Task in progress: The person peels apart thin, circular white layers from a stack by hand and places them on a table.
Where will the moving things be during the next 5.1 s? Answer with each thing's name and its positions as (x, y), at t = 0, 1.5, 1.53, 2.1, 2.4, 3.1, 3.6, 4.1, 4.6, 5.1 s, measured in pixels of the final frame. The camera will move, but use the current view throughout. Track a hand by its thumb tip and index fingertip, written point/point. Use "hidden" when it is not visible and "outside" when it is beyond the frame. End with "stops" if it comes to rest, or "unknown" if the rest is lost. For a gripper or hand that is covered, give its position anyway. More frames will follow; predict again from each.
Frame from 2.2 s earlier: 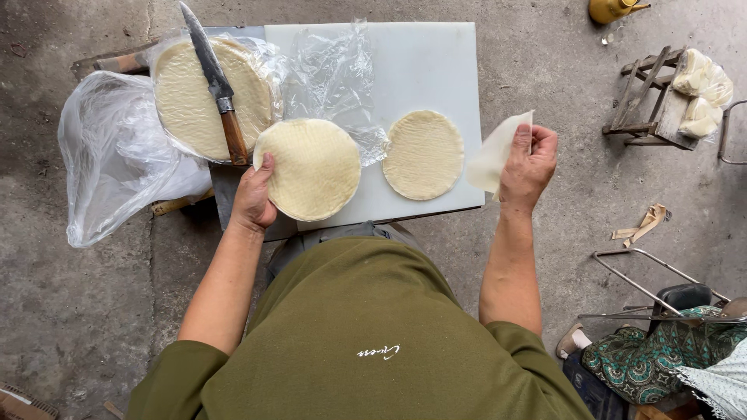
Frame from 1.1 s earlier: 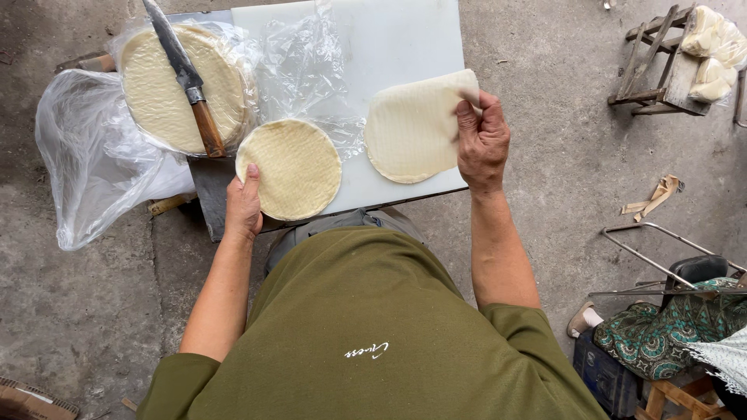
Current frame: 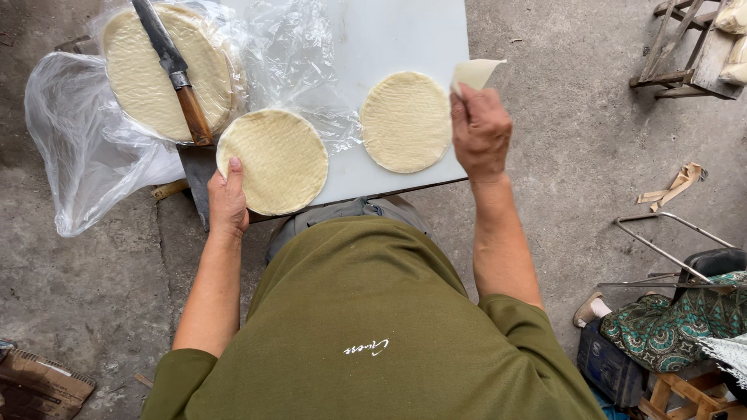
knife with wooden handle: (176, 70) (176, 70) (176, 70) (176, 70) (183, 86) (178, 81) (171, 59) (206, 58) (243, 108) (277, 163)
large plastic-wrapped stack of round wrappers: (170, 73) (170, 73) (170, 73) (185, 96) (196, 89) (190, 87) (191, 97) (188, 98) (179, 92) (169, 86)
small stack of round wrappers: (273, 161) (214, 214) (227, 204) (252, 109) stops
thin round white wrapper: (473, 77) (395, 145) stops
left hand: (233, 159)/(244, 152) (176, 211)/(205, 197) (187, 203)/(215, 189) (151, 152)/(150, 154) (163, 114)/(166, 115) (153, 100)/(161, 98) (167, 115)/(165, 104) (160, 115)/(158, 105) (146, 108)/(150, 99) (138, 103)/(143, 92)
right hand: (452, 97)/(454, 89) (286, 163)/(274, 134) (286, 162)/(276, 132) (339, 82)/(350, 52) (268, 200)/(253, 175) (270, 217)/(258, 197) (208, 205)/(217, 179) (257, 121)/(272, 117) (235, 159)/(234, 161) (286, 202)/(292, 204)

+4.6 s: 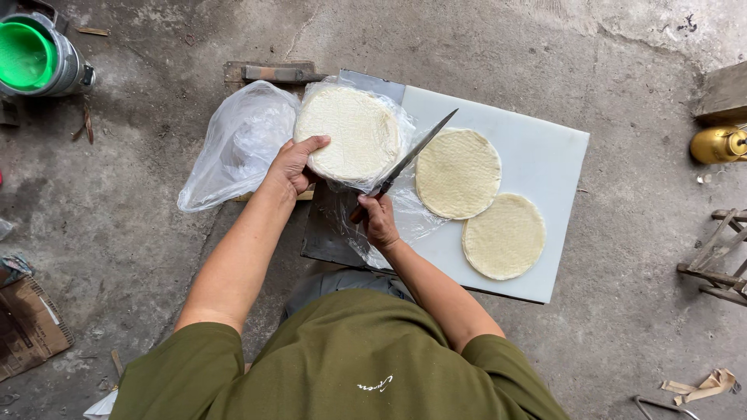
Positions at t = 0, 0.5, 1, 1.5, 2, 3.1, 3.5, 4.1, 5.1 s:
knife with wooden handle: (402, 166) (418, 221) (413, 210) (412, 142) (354, 133) stops
large plastic-wrapped stack of round wrappers: (349, 133) (349, 127) (347, 143) (352, 153) (348, 142) (353, 127) stops
small stack of round wrappers: (458, 174) (458, 174) (458, 174) (458, 174) (441, 184) (460, 198) (480, 297) (538, 347) (507, 312)
left hand: (326, 138)/(322, 130) (327, 134)/(323, 124) (326, 153)/(325, 139) (331, 153)/(309, 147) (316, 134)/(302, 120) (321, 152)/(284, 129) (399, 211)/(430, 202) (427, 266)/(458, 251) (434, 248)/(455, 237)
right hand: (364, 199)/(359, 199) (397, 252)/(398, 255) (386, 235)/(386, 238) (426, 182)/(437, 167) (400, 161)/(416, 148) (466, 173)/(472, 168) (422, 295)/(430, 287) (444, 302)/(464, 283) (473, 255)/(473, 247)

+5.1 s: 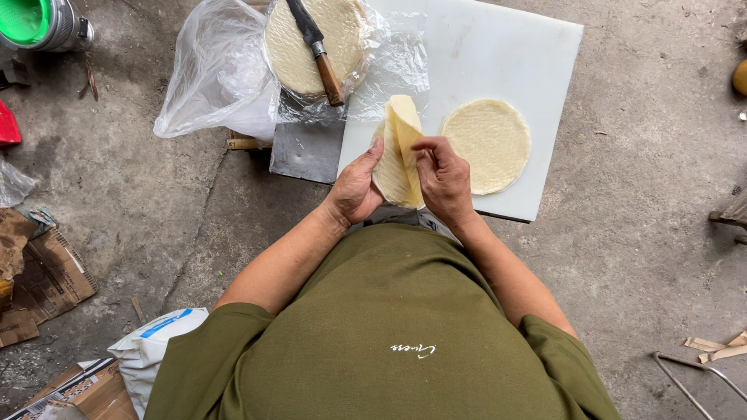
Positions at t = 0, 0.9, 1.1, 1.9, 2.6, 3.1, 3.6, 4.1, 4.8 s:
small stack of round wrappers: (400, 152) (412, 157) (412, 158) (412, 158) (411, 159) (407, 161) (411, 151) (445, 152) (378, 107)
few-layer bunch of round white wrappers: hidden hidden hidden hidden hidden hidden hidden (321, 179) (254, 184)
left hand: (376, 142)/(403, 137) (381, 152)/(397, 139) (386, 147)/(402, 140) (378, 131)/(407, 139) (397, 140)/(408, 130) (387, 151)/(398, 140) (360, 135)/(370, 138) (280, 153)/(293, 148) (242, 173)/(245, 159)
right hand: (417, 150)/(417, 142) (451, 140)/(444, 141) (445, 140)/(438, 141) (433, 152)/(430, 145) (402, 166)/(408, 155) (426, 154)/(420, 154) (460, 146)/(454, 142) (492, 138)/(485, 135) (412, 123)/(421, 108)

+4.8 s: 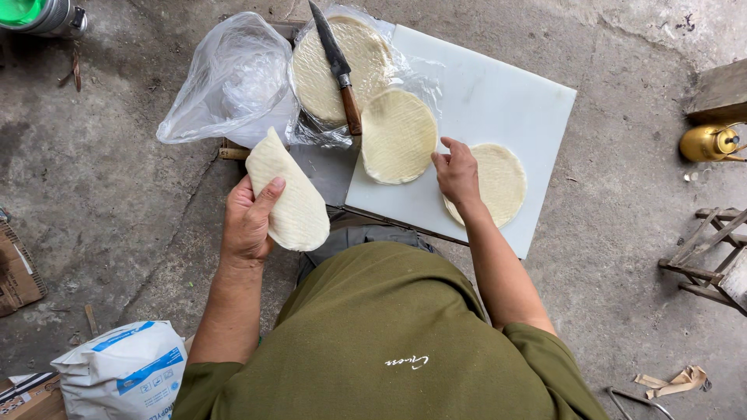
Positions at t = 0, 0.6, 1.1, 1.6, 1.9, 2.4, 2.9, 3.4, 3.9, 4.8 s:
few-layer bunch of round white wrappers: (287, 194) (408, 183) (418, 186) (420, 189) (424, 189) (423, 191) (429, 190) (436, 185) (441, 189) (428, 189)
left hand: (278, 183)/(281, 169) (407, 181)/(415, 158) (425, 188)/(424, 159) (419, 191)/(415, 156) (424, 195)/(419, 153) (432, 195)/(419, 175) (433, 193)/(431, 189) (426, 178)/(433, 174) (439, 198)/(444, 184) (407, 172)/(401, 163)
right hand: (434, 151)/(443, 137) (426, 192)/(419, 172) (427, 201)/(421, 179) (428, 208)/(420, 188) (427, 209)/(425, 196) (426, 214)/(434, 194) (462, 191)/(460, 177) (443, 196)/(439, 183) (467, 191)/(464, 165) (472, 177)/(469, 175)

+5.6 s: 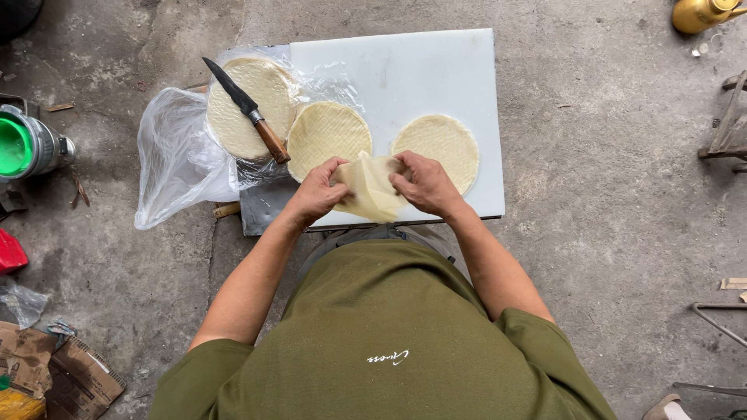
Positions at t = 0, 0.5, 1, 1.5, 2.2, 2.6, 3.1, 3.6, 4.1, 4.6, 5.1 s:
few-layer bunch of round white wrappers: (370, 188) (361, 183) (349, 172) (336, 169) (298, 181) (297, 186) (304, 187) (365, 173) (350, 184) (361, 181) (364, 186)
thin round white wrapper: hidden (404, 170) (412, 164) (418, 154) (423, 156) (426, 155) (424, 155) (431, 159) stops
left hand: (346, 190)/(355, 170) (338, 156)/(348, 160) (316, 154)/(327, 156) (296, 152)/(308, 153) (279, 170)/(291, 170) (280, 172)/(293, 173) (286, 172)/(300, 171) (382, 218)/(375, 184) (364, 181)/(363, 177) (362, 183)/(363, 176) (361, 182)/(367, 182)
right hand: (392, 175)/(393, 173) (405, 144)/(408, 145) (427, 137)/(426, 142) (441, 135)/(444, 139) (455, 138)/(459, 137) (451, 158)/(476, 136) (452, 159)/(477, 136) (391, 153)/(359, 162) (380, 181)/(360, 167) (387, 188)/(363, 162) (370, 187)/(357, 173)

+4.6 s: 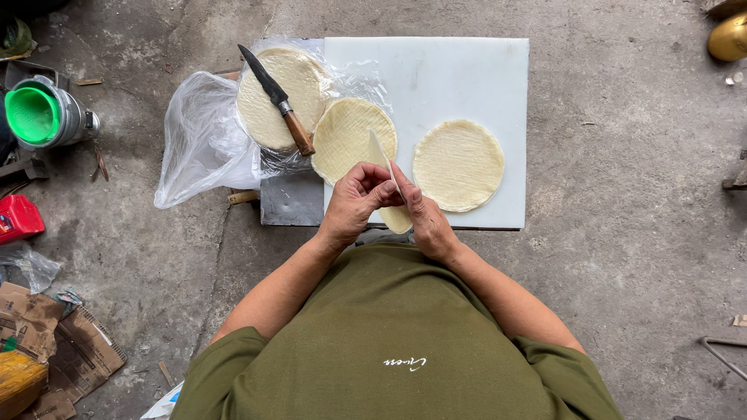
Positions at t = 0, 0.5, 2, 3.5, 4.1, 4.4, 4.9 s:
few-layer bunch of round white wrappers: (390, 182) (391, 187) (404, 194) (422, 181) (424, 183) (418, 175) (417, 174)
left hand: (390, 184)/(391, 177) (389, 183)/(394, 184) (399, 157)/(399, 161) (405, 165)/(405, 166) (406, 157)/(404, 161) (418, 173)/(419, 170) (398, 140)/(402, 148)
right hand: (417, 191)/(393, 163) (398, 189)/(385, 173) (419, 167)/(419, 166) (432, 157)/(429, 150) (447, 155)/(444, 152) (434, 164)/(433, 159) (451, 163)/(448, 160)

